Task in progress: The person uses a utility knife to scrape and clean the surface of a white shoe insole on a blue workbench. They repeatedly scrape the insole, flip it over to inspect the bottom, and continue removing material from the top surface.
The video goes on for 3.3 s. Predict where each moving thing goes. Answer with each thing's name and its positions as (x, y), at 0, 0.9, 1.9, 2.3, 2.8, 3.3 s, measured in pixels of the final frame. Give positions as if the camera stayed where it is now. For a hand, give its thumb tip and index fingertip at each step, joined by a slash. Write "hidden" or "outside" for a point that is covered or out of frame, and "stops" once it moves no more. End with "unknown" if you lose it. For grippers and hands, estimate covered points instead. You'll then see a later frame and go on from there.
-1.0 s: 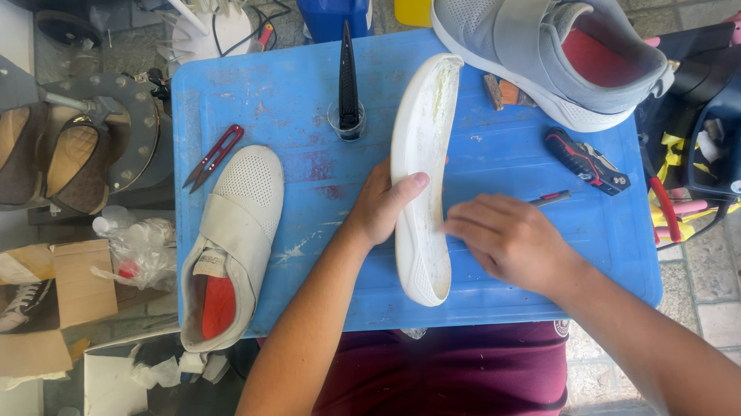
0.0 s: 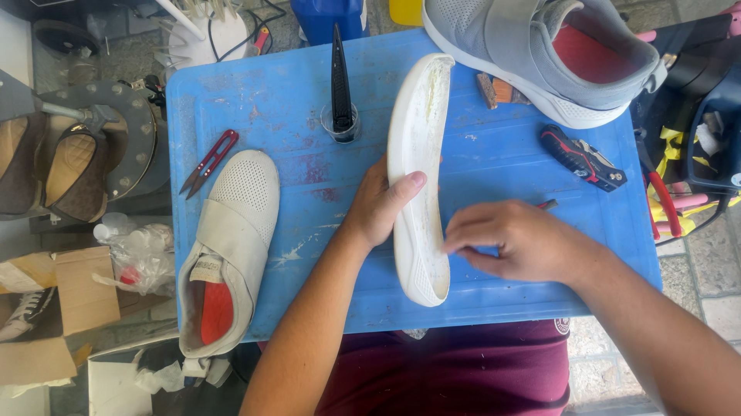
white shoe sole: (419, 179) (422, 178) (403, 146) (432, 120) (419, 112) (417, 111)
left hand: (418, 177)/(433, 154) (421, 176)/(431, 149) (431, 225)/(402, 123) (450, 230)/(446, 156) (438, 210)/(432, 134) (442, 206)/(430, 133)
right hand: (463, 254)/(446, 245) (472, 275)/(457, 269) (476, 250)/(464, 239) (473, 215)/(461, 200) (473, 201)/(466, 191) (474, 198)/(465, 187)

